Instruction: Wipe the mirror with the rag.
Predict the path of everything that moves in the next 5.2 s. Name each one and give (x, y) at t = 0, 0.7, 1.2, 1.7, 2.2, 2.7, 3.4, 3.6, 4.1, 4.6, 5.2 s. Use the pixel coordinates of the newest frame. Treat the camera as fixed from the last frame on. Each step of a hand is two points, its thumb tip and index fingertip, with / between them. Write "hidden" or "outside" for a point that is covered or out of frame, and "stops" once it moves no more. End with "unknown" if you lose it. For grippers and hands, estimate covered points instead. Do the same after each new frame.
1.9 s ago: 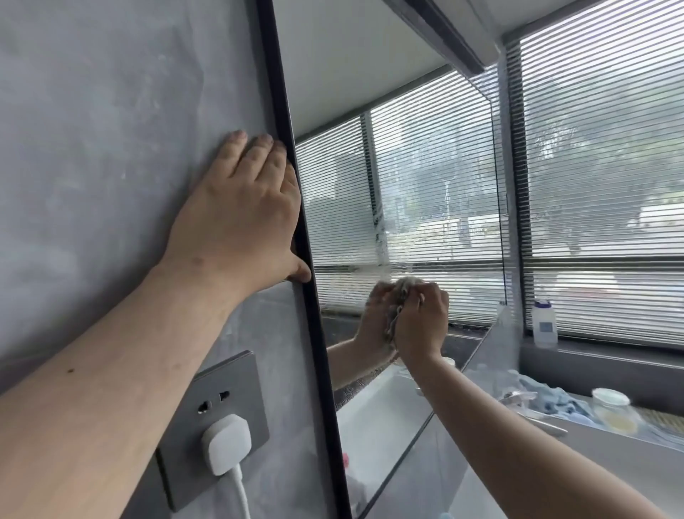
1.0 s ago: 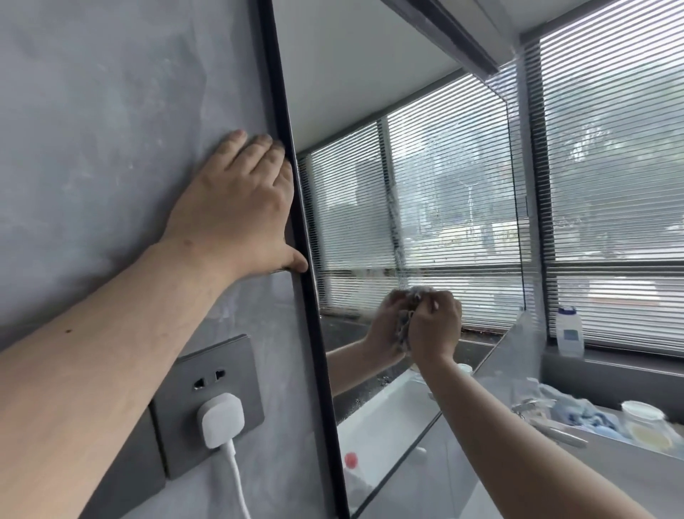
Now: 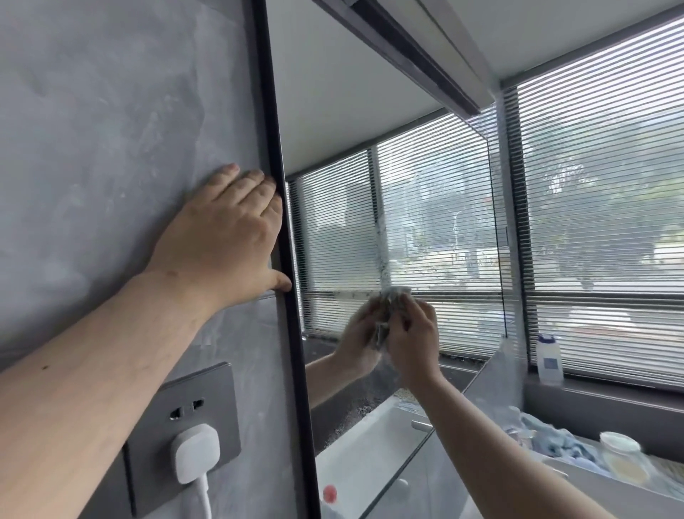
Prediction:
gray dotted rag: (390, 310) (407, 381) (391, 333) (408, 423) (396, 387) (395, 396) (375, 437) (365, 362) (374, 484) (342, 436) (327, 414)
left hand: (284, 292)/(259, 197) (320, 350)/(280, 228) (308, 358)/(272, 243) (303, 375)/(268, 257) (301, 376)/(269, 268) (303, 371)/(270, 266) (299, 372)/(269, 267) (297, 370)/(269, 268) stops
right hand: (396, 311)/(398, 292) (414, 378)/(409, 361) (399, 310)/(393, 329) (412, 406)/(414, 408) (403, 377)/(399, 372) (400, 387)/(396, 373) (382, 430)/(378, 420) (374, 352)/(371, 340) (375, 486)/(376, 476) (348, 435)/(346, 415) (327, 406)/(331, 389)

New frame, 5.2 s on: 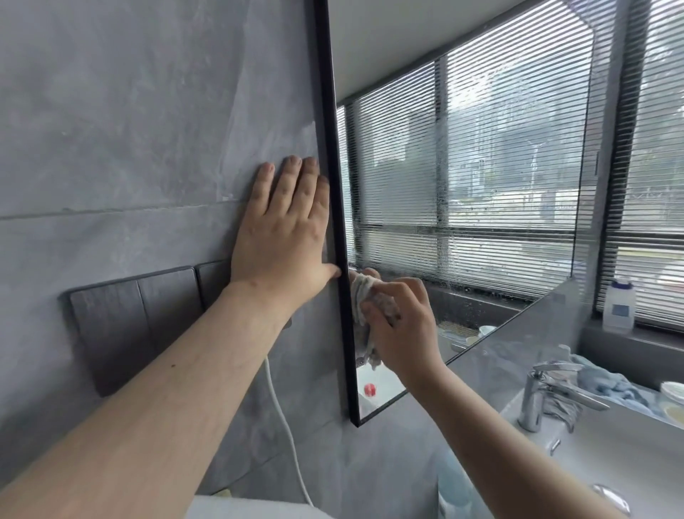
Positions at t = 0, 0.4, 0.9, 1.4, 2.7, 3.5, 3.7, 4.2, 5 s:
gray dotted rag: (368, 312) (372, 402) (365, 297) (383, 375) (378, 130) (372, 132) (326, 117) (368, 125) (437, 86)
left hand: (339, 266)/(316, 169) (339, 266)/(316, 169) (338, 265)/(315, 172) (333, 275)/(309, 179) (349, 95)/(345, 105) (319, 114)/(330, 111) (273, 92)/(253, 43) (334, 111)/(314, 122) (406, 53)/(391, 81)
right hand: (368, 306)/(373, 291) (373, 411)/(371, 402) (369, 289)/(367, 270) (390, 380)/(382, 364) (351, 44)/(359, 62) (408, 35)/(385, 46) (357, 106)/outside (396, 109)/(394, 106) (466, 87)/(452, 78)

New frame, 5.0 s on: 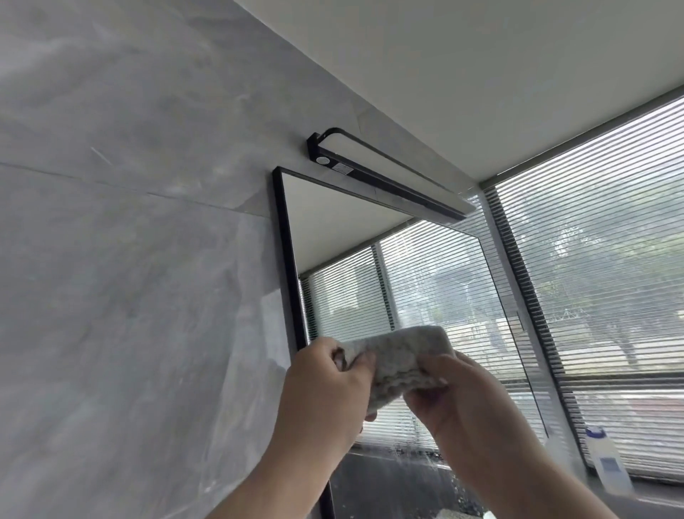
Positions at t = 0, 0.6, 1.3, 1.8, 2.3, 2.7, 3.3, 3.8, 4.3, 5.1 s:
gray dotted rag: (395, 364) (336, 335) (361, 285) (360, 280) (321, 294) (324, 271) (321, 364) (312, 278) (325, 395) (322, 329)
left hand: (369, 347)/(360, 366) (256, 309)/(236, 275) (292, 322)/(279, 253) (305, 315)/(280, 224) stops
right hand: (417, 363)/(404, 349) (342, 335)/(339, 326) (364, 263)/(361, 256) (366, 259)/(363, 249) (327, 283)/(317, 272) (328, 259)/(321, 250) (329, 360)/(319, 349) (319, 272)/(310, 264) (334, 394)/(321, 380) (323, 328)/(322, 323)

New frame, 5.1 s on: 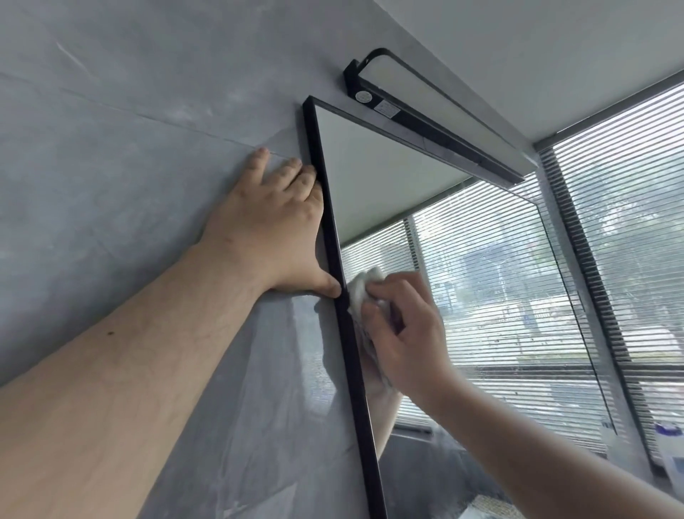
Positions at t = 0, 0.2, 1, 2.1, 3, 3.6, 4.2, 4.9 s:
gray dotted rag: (368, 303) (367, 317) (348, 204) (395, 175) (344, 166) (353, 245) (356, 219) (408, 243)
left hand: (349, 287)/(320, 172) (349, 286)/(320, 171) (338, 247)/(309, 161) (339, 235)/(317, 124) (338, 236)/(315, 133) stops
right hand: (369, 302)/(368, 295) (368, 312)/(366, 305) (347, 190)/(349, 193) (394, 142)/(395, 150) (343, 147)/(345, 149) (355, 241)/(351, 238) (357, 204)/(360, 202) (409, 228)/(410, 229)

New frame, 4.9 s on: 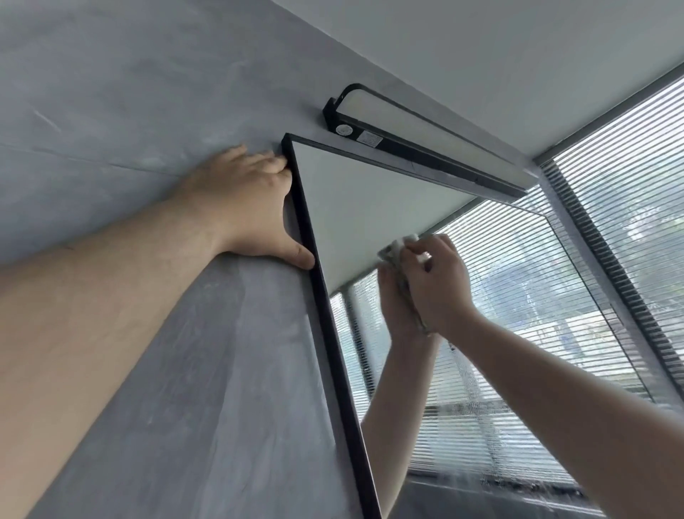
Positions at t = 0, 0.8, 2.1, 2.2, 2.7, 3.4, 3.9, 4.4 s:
gray dotted rag: (402, 265) (356, 222) (375, 186) (394, 192) (390, 205) (427, 203) (456, 247) (441, 217)
left hand: (322, 265)/(292, 170) (322, 265)/(292, 168) (315, 231)/(288, 162) stops
right hand: (401, 250)/(402, 251) (355, 207)/(353, 209) (377, 165)/(375, 177) (398, 169)/(396, 181) (391, 176)/(390, 183) (428, 178)/(423, 188) (458, 228)/(446, 226) (441, 195)/(428, 201)

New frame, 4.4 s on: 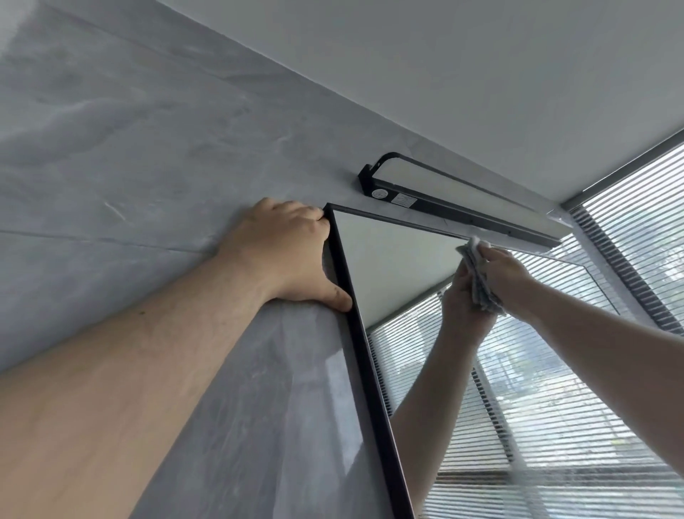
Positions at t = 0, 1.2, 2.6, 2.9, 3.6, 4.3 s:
gray dotted rag: (481, 276) (460, 232) (570, 361) (565, 379) (550, 397) (523, 461)
right hand: (479, 254)/(465, 260) (453, 234)/(441, 228) (563, 345)/(537, 348) (559, 366)/(533, 357) (542, 375)/(530, 365) (519, 452)/(501, 429)

